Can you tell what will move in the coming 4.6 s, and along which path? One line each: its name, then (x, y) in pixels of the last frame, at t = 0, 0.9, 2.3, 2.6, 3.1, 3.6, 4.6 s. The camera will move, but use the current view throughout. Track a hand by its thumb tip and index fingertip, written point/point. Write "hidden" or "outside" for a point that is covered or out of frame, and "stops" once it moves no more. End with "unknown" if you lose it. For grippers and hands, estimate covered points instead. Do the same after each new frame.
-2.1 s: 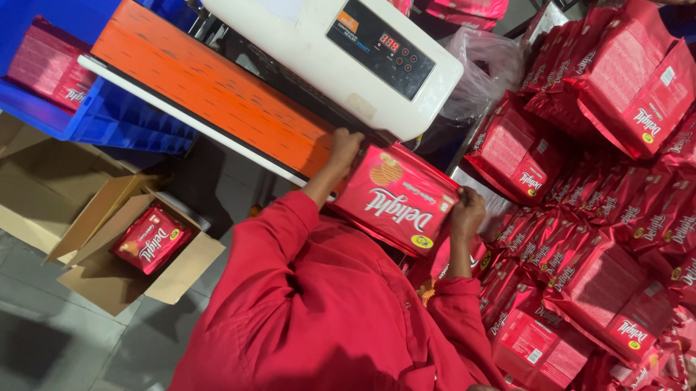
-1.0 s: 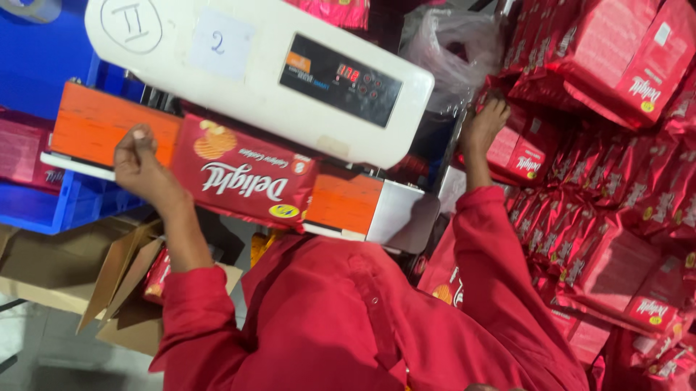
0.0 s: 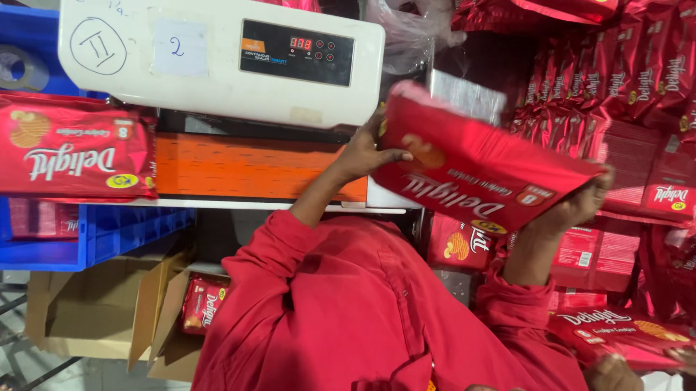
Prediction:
red Delight cookie packet: (478, 168) (434, 187) (429, 184) (429, 193) (394, 190) (412, 188) (309, 174)
left hand: (409, 158)/(400, 101) (349, 159)/(349, 156) (340, 155)/(347, 151) (337, 162)/(344, 160) (347, 141)/(339, 146) (364, 132)/(363, 141) (233, 127)/(237, 127)
right hand: (596, 174)/(587, 175) (494, 188)/(493, 185) (498, 176)/(495, 175) (504, 185)/(501, 183) (459, 148)/(456, 146) (479, 154)/(478, 151) (380, 122)/(384, 119)

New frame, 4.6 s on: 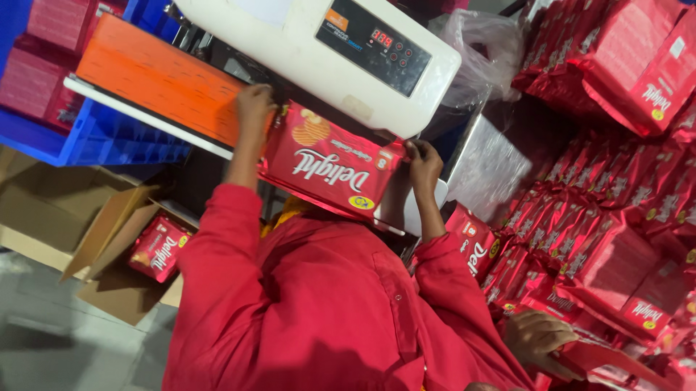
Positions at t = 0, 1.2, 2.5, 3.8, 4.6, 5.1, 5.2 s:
red Delight cookie packet: (332, 163) (74, 26) stops
red Delight cookie packet: hidden (578, 360) (575, 348) (443, 210) (441, 209) (403, 217) (401, 211)
left hand: (270, 86)/(275, 87) outside (369, 121)/(379, 110) (382, 147)/(394, 144) (377, 135)/(382, 135) (363, 143)/(357, 143) (360, 142)/(354, 141)
right hand: (409, 141)/(413, 140) (501, 94)/(510, 95) (561, 339)/(632, 387) (471, 234)/(489, 229) (481, 225)/(484, 224) (465, 203)/(462, 193) (461, 192)/(457, 188)

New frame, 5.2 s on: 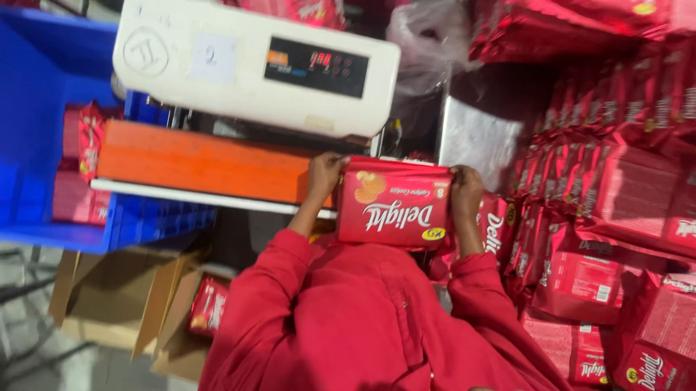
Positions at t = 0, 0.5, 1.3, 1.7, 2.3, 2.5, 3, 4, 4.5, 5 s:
red Delight cookie packet: (395, 203) (413, 207) (395, 192) (349, 183) (85, 124) stops
stack of red cookie packets: (565, 27) (565, 27) (565, 27) (565, 27) (565, 27) (565, 27) outside (529, 82) (521, 113) (514, 110)
left hand: (349, 156)/(344, 157) (365, 157)/(366, 157) (341, 140)/(338, 149) (286, 134)/(283, 140) (410, 131)/(411, 121) (475, 96)/(469, 89) (473, 54)/(471, 51) (453, 145)/(458, 134) (461, 184)/(454, 180) (360, 204)/(363, 200)
right hand: (460, 170)/(455, 167) (479, 179)/(477, 175) (461, 152)/(459, 148) (412, 144)/(410, 142) (461, 127)/(469, 123) (528, 93)/(531, 89) outside (543, 33)/(555, 18) (560, 34)/(566, 28) unknown

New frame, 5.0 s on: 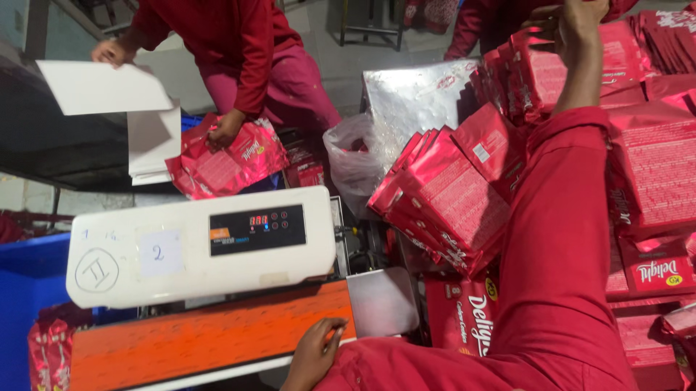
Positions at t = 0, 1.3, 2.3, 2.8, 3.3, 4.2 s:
red Delight cookie packet: (468, 182) (468, 182) (468, 182) (468, 182) (482, 178) (369, 313)
left hand: (342, 330)/(345, 322) (342, 330)/(347, 327) (326, 337)/(332, 333) (328, 337)/(333, 335) (364, 351)/(373, 343) (327, 321)/(312, 293)

